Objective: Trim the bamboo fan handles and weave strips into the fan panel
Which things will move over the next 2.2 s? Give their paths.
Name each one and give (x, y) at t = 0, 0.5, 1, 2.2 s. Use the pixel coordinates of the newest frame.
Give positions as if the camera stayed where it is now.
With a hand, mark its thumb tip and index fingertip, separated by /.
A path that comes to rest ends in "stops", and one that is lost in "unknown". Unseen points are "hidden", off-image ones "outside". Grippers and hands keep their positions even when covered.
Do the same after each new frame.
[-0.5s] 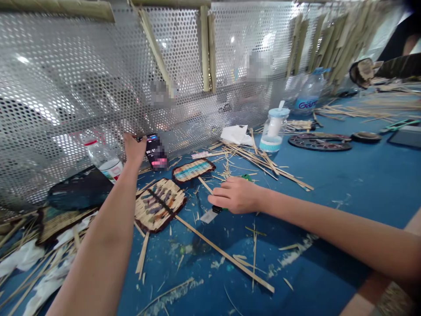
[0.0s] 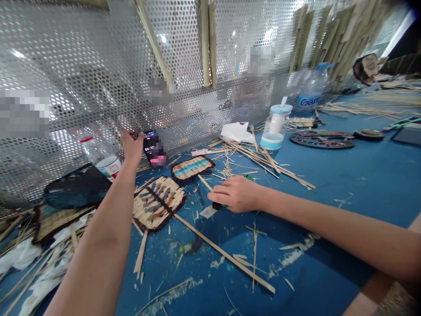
green utility knife: (217, 205) (218, 207) (219, 207) (246, 164)
left hand: (142, 135)/(135, 134) (142, 133)/(135, 133) (142, 135)/(136, 134) (192, 212)/(189, 212)
right hand: (221, 201)/(209, 197) (221, 205)/(209, 200) (219, 208)/(208, 200) (234, 151)/(236, 142)

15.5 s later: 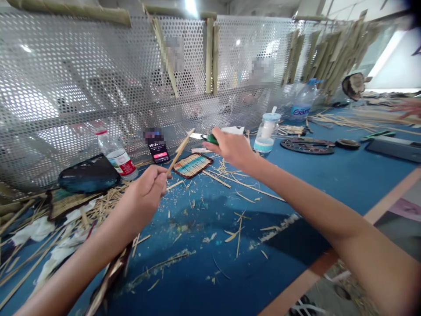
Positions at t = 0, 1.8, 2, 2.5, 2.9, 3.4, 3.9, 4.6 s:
green utility knife: (210, 139) (209, 170) (210, 171) (214, 163) (216, 145) (190, 174) (208, 147) (244, 123)
long-handled woven fan with dark leaf pattern: (115, 268) (35, 264) (41, 262) (95, 203) (125, 171) (74, 300) (111, 276) (101, 278)
left hand: (170, 173)/(171, 178) (143, 200)/(142, 197) (143, 201)/(143, 196) unknown
right hand: (199, 149)/(210, 144) (190, 163)/(191, 168) (190, 168)/(195, 171) (198, 174)/(199, 173) (206, 148)/(214, 149) (182, 182)/(191, 173) (201, 150)/(211, 146) (246, 86)/(234, 117)

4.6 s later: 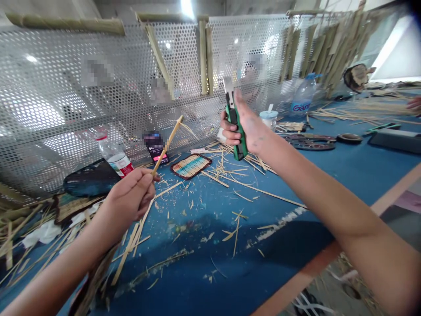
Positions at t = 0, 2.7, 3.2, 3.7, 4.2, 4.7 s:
green utility knife: (235, 123) (211, 190) (250, 180) (236, 189) (221, 199) (228, 188)
long-handled woven fan with dark leaf pattern: (99, 276) (2, 185) (116, 169) (175, 189) (169, 196) (170, 192)
left hand: (155, 175)/(158, 182) (134, 200)/(151, 199) (188, 232)/(161, 227) (205, 295)/(204, 265) (193, 313)/(201, 298) (199, 268)/(207, 261)
right hand: (233, 87)/(226, 117) (193, 201)/(198, 205) (240, 184)/(241, 180) unknown

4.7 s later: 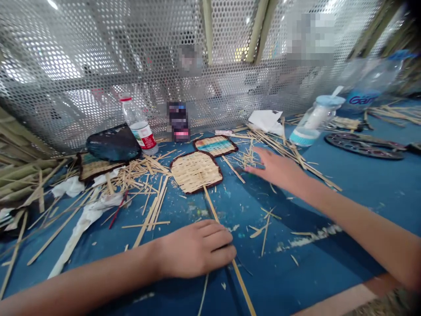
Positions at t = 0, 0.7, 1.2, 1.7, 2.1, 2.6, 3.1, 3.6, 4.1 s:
green utility knife: (258, 181) (269, 167) stops
long-handled woven fan with dark leaf pattern: (196, 172) (198, 170) (194, 169) (193, 168) (192, 166) (191, 166) (190, 166) (189, 166) (187, 164)
left hand: (225, 259)/(232, 253) (194, 173)/(197, 171) (194, 171)/(196, 168) (193, 170)/(197, 167) (193, 169)/(197, 166) stops
right hand: (246, 169)/(252, 150) (223, 224)/(224, 223) (234, 197)/(239, 202) (233, 192)/(238, 196) (236, 184)/(241, 187) (234, 181)/(238, 186) (232, 176)/(233, 181) (229, 182)/(233, 186) (225, 174)/(227, 181)

